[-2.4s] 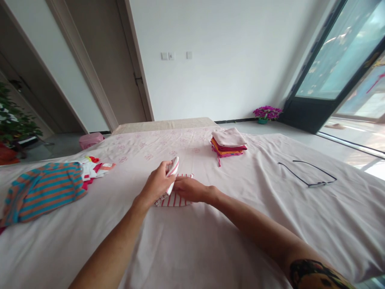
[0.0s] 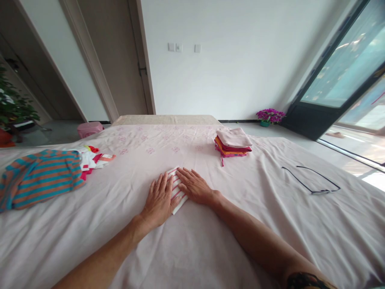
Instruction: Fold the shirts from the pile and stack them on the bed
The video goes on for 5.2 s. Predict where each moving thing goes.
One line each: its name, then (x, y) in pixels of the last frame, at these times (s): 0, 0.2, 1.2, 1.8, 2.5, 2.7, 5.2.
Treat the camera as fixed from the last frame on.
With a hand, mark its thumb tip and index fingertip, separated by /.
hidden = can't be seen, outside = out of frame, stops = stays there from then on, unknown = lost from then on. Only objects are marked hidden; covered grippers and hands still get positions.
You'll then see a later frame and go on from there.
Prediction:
white shirt with red stripes: (177, 190) (177, 189) (191, 175) (237, 134) (236, 134) (234, 137) (234, 137)
teal and orange striped shirt: (41, 177) (41, 177) (41, 177) hidden hidden hidden (20, 176)
left hand: (179, 196)/(174, 177) (178, 199)/(173, 179) (169, 191)/(167, 173) (167, 191)/(169, 176) (167, 191)/(171, 177) (167, 191)/(171, 177) (121, 154)/(118, 151)
right hand: (179, 185)/(176, 173) (181, 183)/(179, 171) (195, 166)/(193, 166) (241, 132)/(243, 133) (240, 130)/(243, 130) (235, 124)/(238, 119) (196, 173)/(191, 168)

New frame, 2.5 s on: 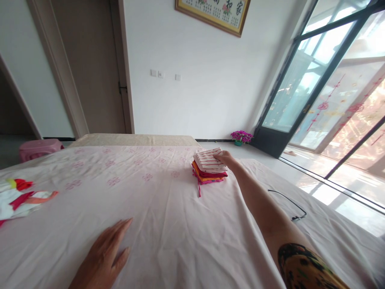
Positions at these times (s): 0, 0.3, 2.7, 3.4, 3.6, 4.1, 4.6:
teal and orange striped shirt: hidden hidden hidden (32, 269) (29, 273) (28, 271) (10, 284)
left hand: (123, 245)/(131, 222) (123, 245)/(131, 222) (43, 203)/(45, 195) (63, 220)/(70, 212) (67, 221)/(74, 215) (68, 219)/(80, 212) (81, 224)/(94, 217)
right hand: (214, 155)/(217, 155) (209, 149)/(212, 144) (166, 210)/(161, 204) (168, 208)/(163, 203) (168, 208)/(163, 203) stops

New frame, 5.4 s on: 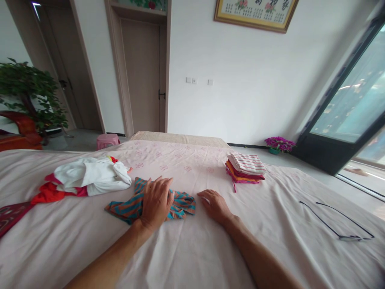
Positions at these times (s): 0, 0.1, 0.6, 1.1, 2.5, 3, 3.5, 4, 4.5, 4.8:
teal and orange striped shirt: (147, 204) (160, 206) (157, 199) (174, 199) (189, 187) (172, 169) (186, 174) (183, 168) (174, 193) (181, 131)
left hand: (170, 192)/(173, 180) (161, 187)/(162, 178) (147, 175)/(147, 172) (157, 179)/(158, 178) (148, 165)/(149, 163) (129, 119)/(130, 117) (155, 176)/(158, 170) (141, 170)/(142, 168) (139, 167)/(136, 168) (132, 107)/(129, 103)
right hand: (203, 199)/(197, 196) (197, 202)/(194, 195) (201, 192)/(198, 190) (214, 190)/(209, 188) (229, 173)/(226, 170) (229, 156)/(224, 151) (217, 193)/(209, 185) (212, 180)/(209, 184) (218, 168)/(219, 168) (229, 122)/(230, 123)

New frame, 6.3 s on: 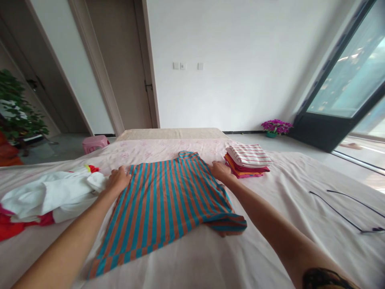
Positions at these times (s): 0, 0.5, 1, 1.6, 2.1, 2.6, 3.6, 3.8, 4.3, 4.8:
teal and orange striped shirt: (165, 202) (166, 202) (168, 199) (169, 198) (171, 203) (170, 206) (167, 210) (166, 211) (164, 190) (164, 187)
left hand: (130, 174)/(125, 168) (130, 171)/(129, 166) (148, 193)/(146, 180) (132, 217)/(136, 208) (103, 261)/(128, 248) (144, 217)/(148, 210) (100, 269)/(108, 252) (94, 277)/(100, 268) (117, 195)/(117, 193) (120, 205)/(118, 191)
right hand: (210, 165)/(212, 166) (209, 165)/(210, 163) (201, 191)/(198, 178) (235, 201)/(233, 204) (242, 228)/(231, 214) (229, 193)/(224, 187) (251, 258)/(238, 242) (253, 261)/(238, 260) (210, 169)/(205, 168) (216, 191)/(216, 184)

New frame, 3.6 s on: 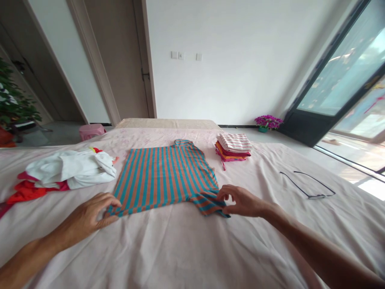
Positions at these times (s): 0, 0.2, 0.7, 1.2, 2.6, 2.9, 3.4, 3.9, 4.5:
teal and orange striped shirt: (165, 177) (165, 177) (163, 165) (163, 164) (163, 178) (161, 177) (160, 177) (160, 176) (163, 178)
left hand: (116, 215)/(120, 207) (112, 220)/(115, 216) (125, 167)/(123, 168) (127, 176)/(124, 167) (185, 169)/(183, 165) (180, 165)/(181, 159) (180, 164)/(185, 160) (179, 164)/(180, 164) (139, 181)/(134, 183)
right hand: (225, 208)/(218, 199) (227, 210)/(216, 210) (201, 150)/(197, 150) (205, 169)/(206, 165) (203, 165)/(203, 161) (204, 162)/(200, 156) (206, 162)/(199, 154) (200, 162)/(202, 159) (206, 163)/(204, 160)

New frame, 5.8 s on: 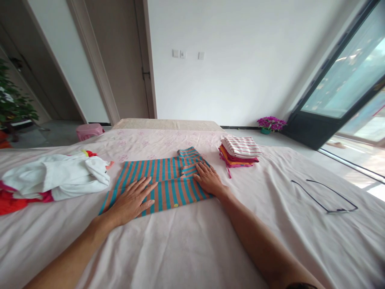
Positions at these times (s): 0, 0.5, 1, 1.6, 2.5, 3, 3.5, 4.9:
left hand: (152, 202)/(157, 185) (147, 194)/(150, 183) (135, 201)/(137, 186) (136, 213)/(141, 196) (136, 199)/(133, 204) (133, 198)/(127, 205) (190, 196)/(195, 189) (193, 182)/(195, 173)
right hand: (195, 176)/(196, 166) (215, 167)/(213, 169) (216, 186)/(216, 182) (222, 195)/(219, 183) (216, 197)/(212, 182) (220, 191)/(214, 189) (204, 171)/(207, 168) (207, 185)/(199, 179)

